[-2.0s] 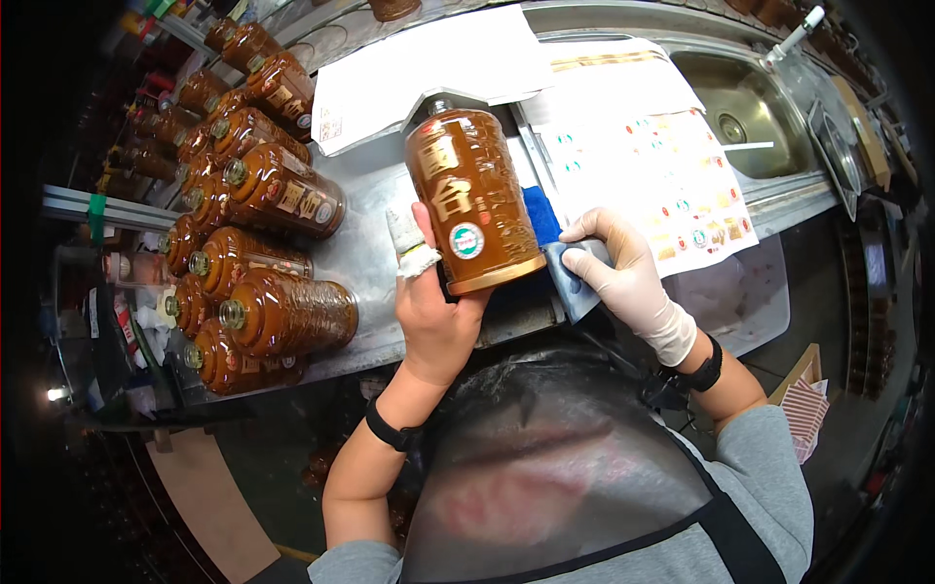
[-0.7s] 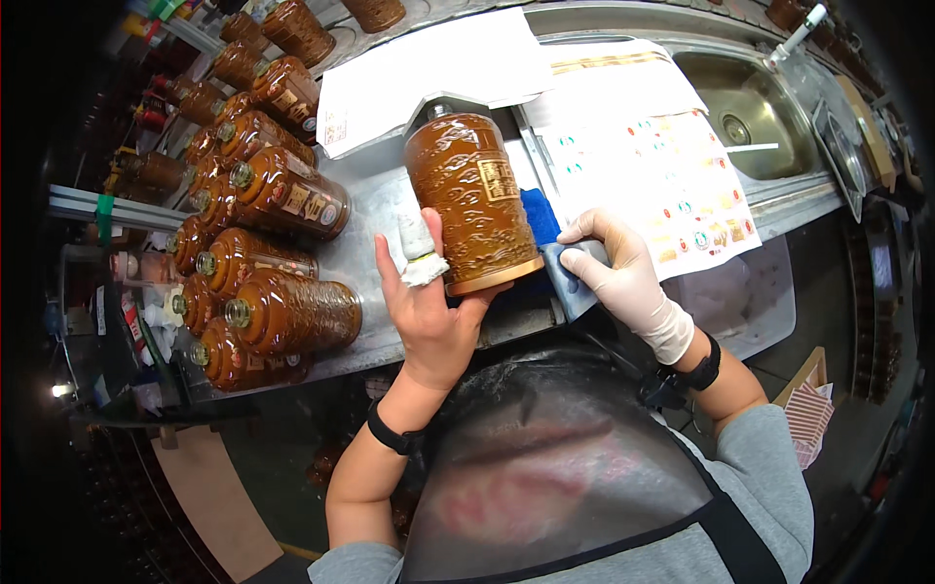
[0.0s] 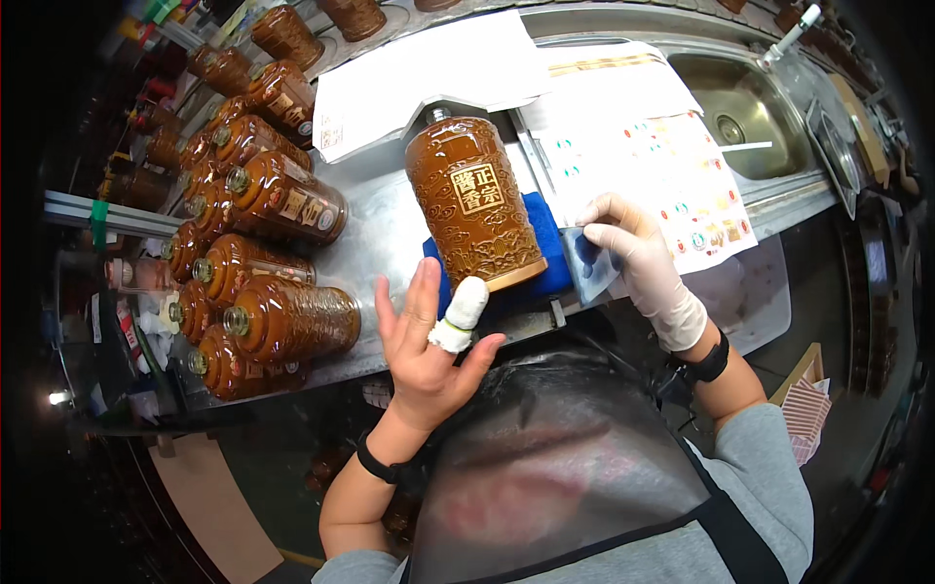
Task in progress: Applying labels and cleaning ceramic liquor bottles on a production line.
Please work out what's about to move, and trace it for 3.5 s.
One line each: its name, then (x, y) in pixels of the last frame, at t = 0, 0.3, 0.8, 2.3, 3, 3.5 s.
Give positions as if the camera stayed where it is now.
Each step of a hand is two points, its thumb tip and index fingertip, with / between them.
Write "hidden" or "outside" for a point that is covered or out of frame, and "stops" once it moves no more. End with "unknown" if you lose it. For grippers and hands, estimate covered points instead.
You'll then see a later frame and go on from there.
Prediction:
brown ceramic liquor bottle: (473, 200) (471, 198) (463, 203) (276, 496) (467, 525) (498, 540)
blue squeegee card: (587, 264) (613, 285) (595, 328) hidden hidden hidden
left hand: (493, 331)/(465, 278) (513, 311)/(512, 271) (414, 216)/(392, 180) (305, 495)/(272, 506) (460, 531)/(466, 538) (498, 549)/(506, 552)
right hand: (587, 236)/(581, 228) (594, 238)/(587, 248) (580, 274)/(564, 267) (412, 267)/(374, 243) (368, 429)/(367, 420) (401, 429)/(388, 424)

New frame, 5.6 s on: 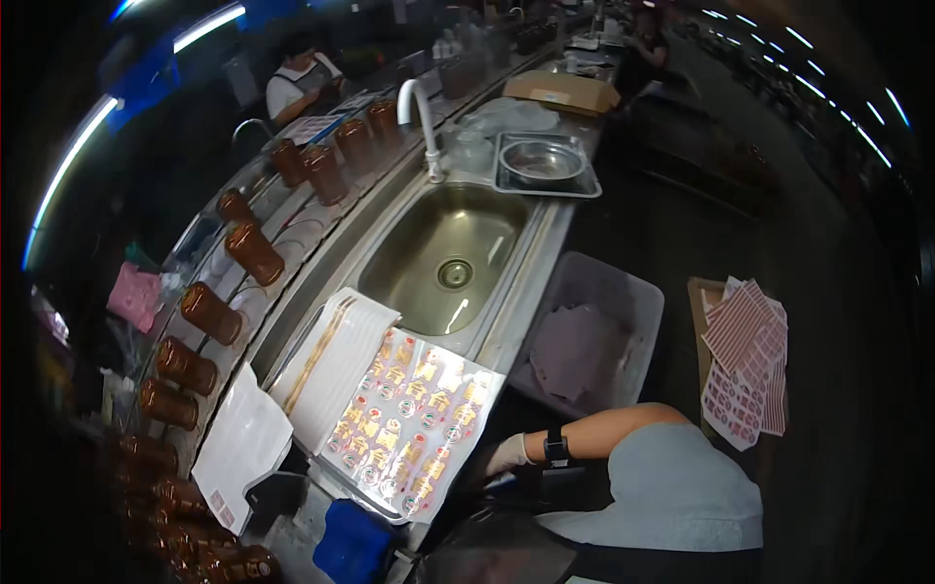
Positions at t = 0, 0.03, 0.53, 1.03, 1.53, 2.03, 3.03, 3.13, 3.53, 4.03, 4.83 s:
brown ceramic liquor bottle: outside outside outside outside outside outside outside outside (338, 556) (335, 530) (333, 532)
blue squeegee card: (501, 479) (504, 473) (579, 459) (560, 476) (407, 469) (380, 449) (378, 486) hidden hidden hidden (365, 392)
right hand: (471, 483)/(470, 486) (474, 475)/(472, 477) (549, 460)/(564, 455) (502, 504)/(517, 507) (397, 442)/(381, 449) (365, 420)/(349, 426) (341, 471)/(339, 474) (358, 518)/(342, 505) (402, 566)/(329, 530) (386, 553)/(331, 506) (328, 383)/(326, 377)

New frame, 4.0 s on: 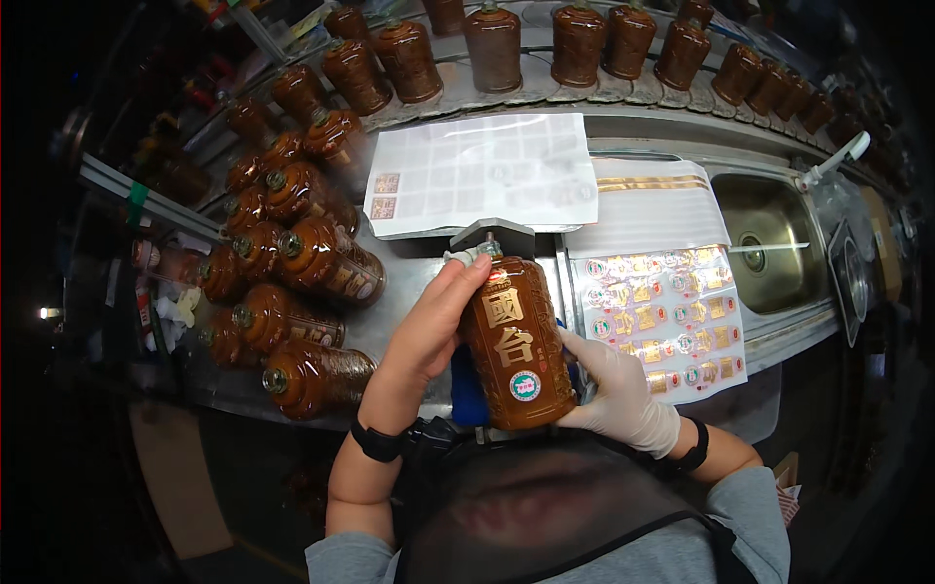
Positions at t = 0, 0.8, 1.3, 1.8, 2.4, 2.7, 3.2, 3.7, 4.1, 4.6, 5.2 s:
brown ceramic liquor bottle: (516, 340) (501, 333) (498, 337) (495, 338) (495, 339) (496, 338) (497, 339) (497, 338) (498, 336) (501, 335) (510, 337)
blue squeegee card: hidden (651, 257) (642, 220) (624, 221) (627, 223) (628, 221) (623, 224) (639, 224) (681, 201) (735, 191) (674, 325)
thin gold decal strip: hidden (650, 183) (614, 184) (666, 181) (667, 182) (667, 180) (665, 182) (669, 180) (639, 164) (705, 162) (596, 341)
left hand: (483, 253)/(497, 271) (485, 414)/(442, 317) (487, 418)/(447, 323) (483, 417)/(443, 320) (481, 418)/(444, 322) (481, 418)/(444, 320) (481, 418)/(444, 322) (481, 417)/(445, 321) (485, 417)/(452, 322) (484, 415)/(450, 321) (533, 366)/(519, 250)
right hand: (546, 412)/(556, 324) (633, 214)/(630, 205) (624, 185)/(626, 182) (605, 191)/(603, 185) (608, 185)/(609, 182) (607, 185)/(604, 179) (603, 189)/(605, 184) (608, 187)/(611, 186) (643, 165)/(646, 169) (714, 143)/(706, 139) (634, 335)/(612, 320)

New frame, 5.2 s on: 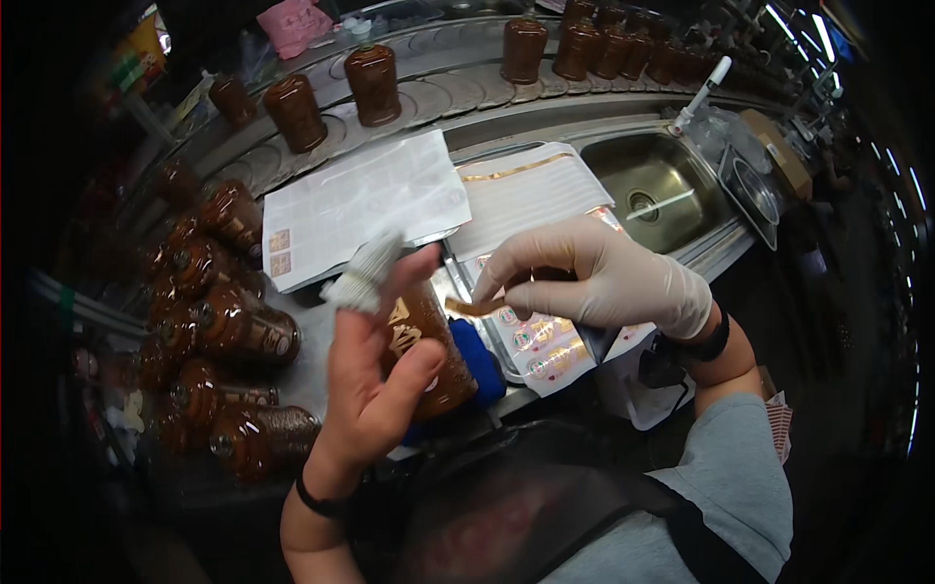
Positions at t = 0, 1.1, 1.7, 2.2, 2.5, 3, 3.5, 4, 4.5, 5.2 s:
brown ceramic liquor bottle: (427, 350) (427, 350) (408, 340) stops
blue squeegee card: (552, 274) (574, 384) hidden hidden hidden hidden hidden hidden hidden hidden
thin gold decal strip: (473, 307) (458, 398) (448, 403) (452, 403) stops
left hand: (431, 352)/(390, 254) (412, 415)/(380, 369) (424, 405)/(373, 347) (430, 409)/(380, 348) (432, 408)/(380, 348) (432, 404)/(382, 345) (443, 401)/(389, 340) (432, 410)/(379, 345) (432, 409)/(377, 344) (432, 408)/(386, 346)
right hand: (517, 295)/(493, 289) (511, 362)/(512, 366) (464, 392)/(479, 358) stops

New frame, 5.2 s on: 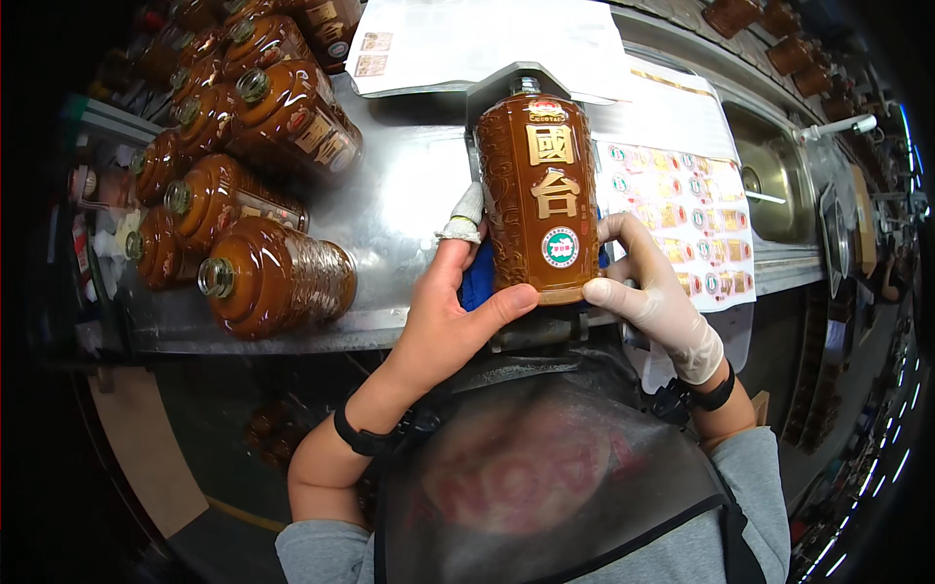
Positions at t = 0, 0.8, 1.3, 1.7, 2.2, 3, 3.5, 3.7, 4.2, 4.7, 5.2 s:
brown ceramic liquor bottle: (539, 197) (549, 195) (557, 195) (554, 193) (557, 191) (550, 193) (544, 193) (542, 193) (537, 191) stops
left hand: (539, 293)/(491, 197) (538, 296)/(488, 194) (480, 276)/(469, 200) (512, 280)/(485, 204) (497, 277)/(480, 205) (502, 346)/(498, 296) (506, 357)/(500, 290) (502, 355)/(493, 287) (531, 358)/(539, 295) (571, 337)/(558, 315) (541, 301)/(509, 199)
right hand: (581, 286)/(595, 249) (595, 282)/(603, 239) (596, 282)/(606, 238) (601, 280)/(608, 235) (600, 276)/(606, 233) (597, 272)/(606, 232) (591, 274)/(597, 237) (589, 274)/(598, 238) (580, 278)/(591, 241) (601, 261)/(590, 242) (603, 285)/(600, 267)

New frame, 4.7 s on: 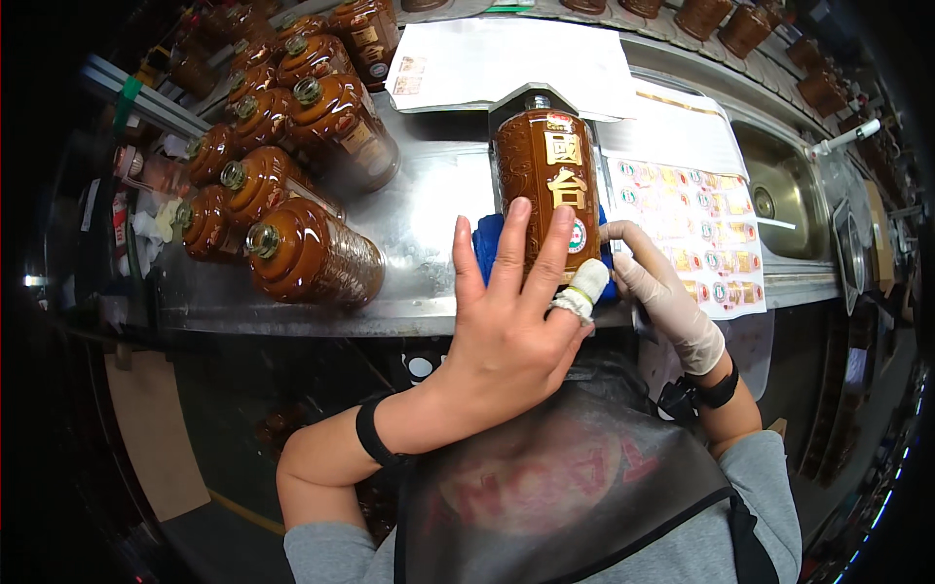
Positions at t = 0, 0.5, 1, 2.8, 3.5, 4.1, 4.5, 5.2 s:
thin gold decal strip: (584, 283) (554, 282) (564, 283) (580, 279) (570, 283) (595, 277) (578, 280) (591, 280)
left hand: (576, 327)/(564, 305) (551, 297)/(521, 199) (515, 330)/(514, 276) (532, 315)/(548, 276) (543, 297)/(537, 240) (561, 304)/(579, 281) (570, 285)/(579, 231) (551, 305)/(572, 281)
right hand: (607, 261)/(599, 247) (608, 283)/(607, 268) (612, 274)/(620, 282) (613, 268)/(621, 280) (614, 281)/(617, 290) (610, 274)/(610, 280) stops

